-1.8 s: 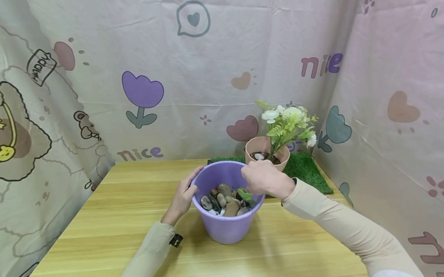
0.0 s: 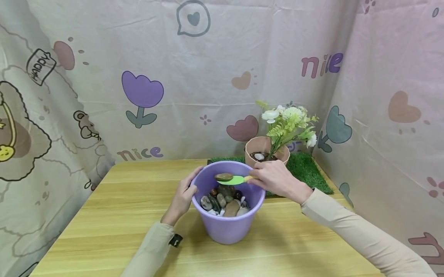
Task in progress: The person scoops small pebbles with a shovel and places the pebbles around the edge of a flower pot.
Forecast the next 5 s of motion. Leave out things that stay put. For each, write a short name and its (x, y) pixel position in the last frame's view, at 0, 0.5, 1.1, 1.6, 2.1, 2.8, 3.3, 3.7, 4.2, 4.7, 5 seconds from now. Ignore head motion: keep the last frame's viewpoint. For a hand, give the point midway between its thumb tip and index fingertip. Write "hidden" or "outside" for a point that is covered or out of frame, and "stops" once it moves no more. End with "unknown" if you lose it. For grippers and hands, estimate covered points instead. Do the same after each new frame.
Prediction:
small green shovel with orange handle: (239, 180) (238, 176) (238, 174) (238, 174) (241, 173) (260, 159) (275, 152) (273, 155) (270, 156) (267, 152) (265, 150)
brown oval pebble: (224, 177) (220, 172) (220, 170) (220, 169) (223, 169) (242, 154) (260, 148) (260, 152) (260, 151) hidden hidden
right hand: (248, 183) (245, 178) (244, 175) (246, 175) (249, 175) (269, 160) (280, 155) (280, 159) (275, 159) (274, 156) (274, 156)

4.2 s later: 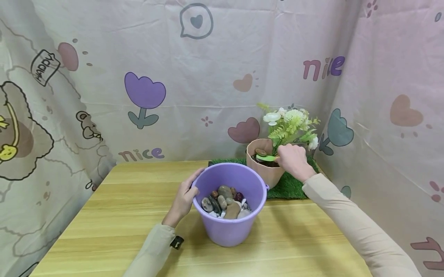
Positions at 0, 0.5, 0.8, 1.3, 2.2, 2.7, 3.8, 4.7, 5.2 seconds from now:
small green shovel with orange handle: (271, 158) (268, 154) (266, 152) (262, 151) (244, 167) (237, 189) (236, 202) (236, 187) (235, 184)
beige pebble with small orange pebble: (222, 202) (222, 202) (222, 202) (222, 202) (222, 202) (222, 202) (224, 198) (227, 184) (221, 181)
right hand: (276, 162) (275, 158) (275, 158) (271, 159) (256, 174) (248, 190) (241, 199) (241, 188) (242, 184)

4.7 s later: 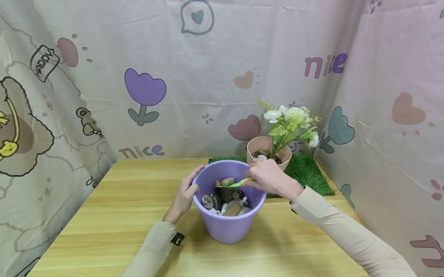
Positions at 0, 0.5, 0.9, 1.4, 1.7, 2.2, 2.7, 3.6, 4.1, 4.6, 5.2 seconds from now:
small green shovel with orange handle: (236, 185) (235, 181) (234, 177) (234, 174) (234, 175) (238, 175) (243, 172) (258, 163) (272, 154) (278, 154) (275, 157)
beige pebble with small orange pebble: (227, 182) (222, 178) (219, 172) (218, 170) (218, 170) (223, 170) (229, 168) (243, 157) (259, 147) (266, 148) (264, 152)
right hand: (241, 186) (242, 182) (242, 178) (242, 174) (242, 174) (246, 175) (253, 175) (268, 164) (281, 155) (282, 156) (282, 159)

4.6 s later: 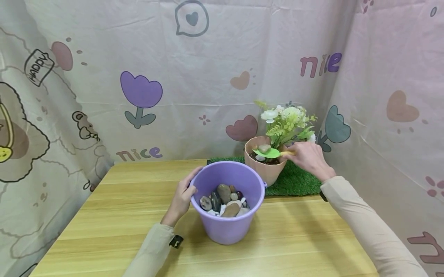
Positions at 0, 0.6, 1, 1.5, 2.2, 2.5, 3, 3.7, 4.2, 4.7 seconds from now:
small green shovel with orange handle: (275, 154) (272, 157) (270, 157) (270, 154) (265, 148) (257, 148) (244, 157) (234, 172) (232, 179) (232, 192)
beige pebble with small orange pebble: (264, 148) (261, 152) (258, 154) (256, 154) stops
right hand: (279, 156) (280, 159) (280, 159) (278, 158) (274, 154) (267, 155) (256, 163) (243, 175) (243, 181) (243, 191)

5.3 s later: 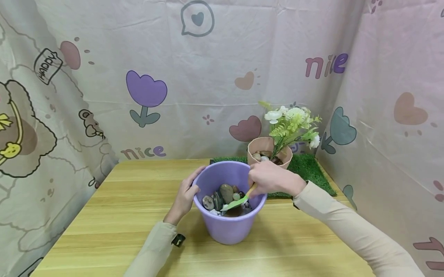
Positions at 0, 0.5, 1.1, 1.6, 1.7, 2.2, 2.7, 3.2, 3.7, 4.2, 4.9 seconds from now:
small green shovel with orange handle: (240, 202) (237, 200) (233, 186) (233, 180) (234, 178) (237, 173) (237, 174) (237, 174) (238, 173) (238, 172) (244, 170)
dark oblong pebble: (218, 201) (223, 199) (221, 186) (219, 180) (219, 177) (221, 172) (221, 171) (221, 171) (222, 170) (222, 170) (229, 167)
right hand: (250, 198) (245, 195) (239, 186) (240, 179) (241, 178) (243, 175) (244, 174) (244, 174) (244, 173) (245, 174) (252, 171)

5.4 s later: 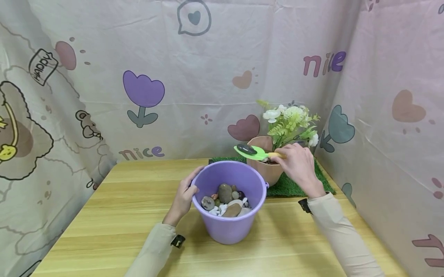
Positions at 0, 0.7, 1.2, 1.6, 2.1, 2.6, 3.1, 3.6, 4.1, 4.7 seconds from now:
small green shovel with orange handle: (262, 155) (273, 153) (273, 155) (272, 153) (272, 151) (271, 149) (264, 147) (258, 153) (247, 170) (247, 189)
dark oblong pebble: (246, 149) (262, 149) (257, 152) hidden hidden hidden hidden hidden hidden hidden
right hand: (269, 156) (280, 158) (280, 157) (281, 155) (282, 155) (281, 155) (275, 155) (267, 159) (254, 172) (256, 187)

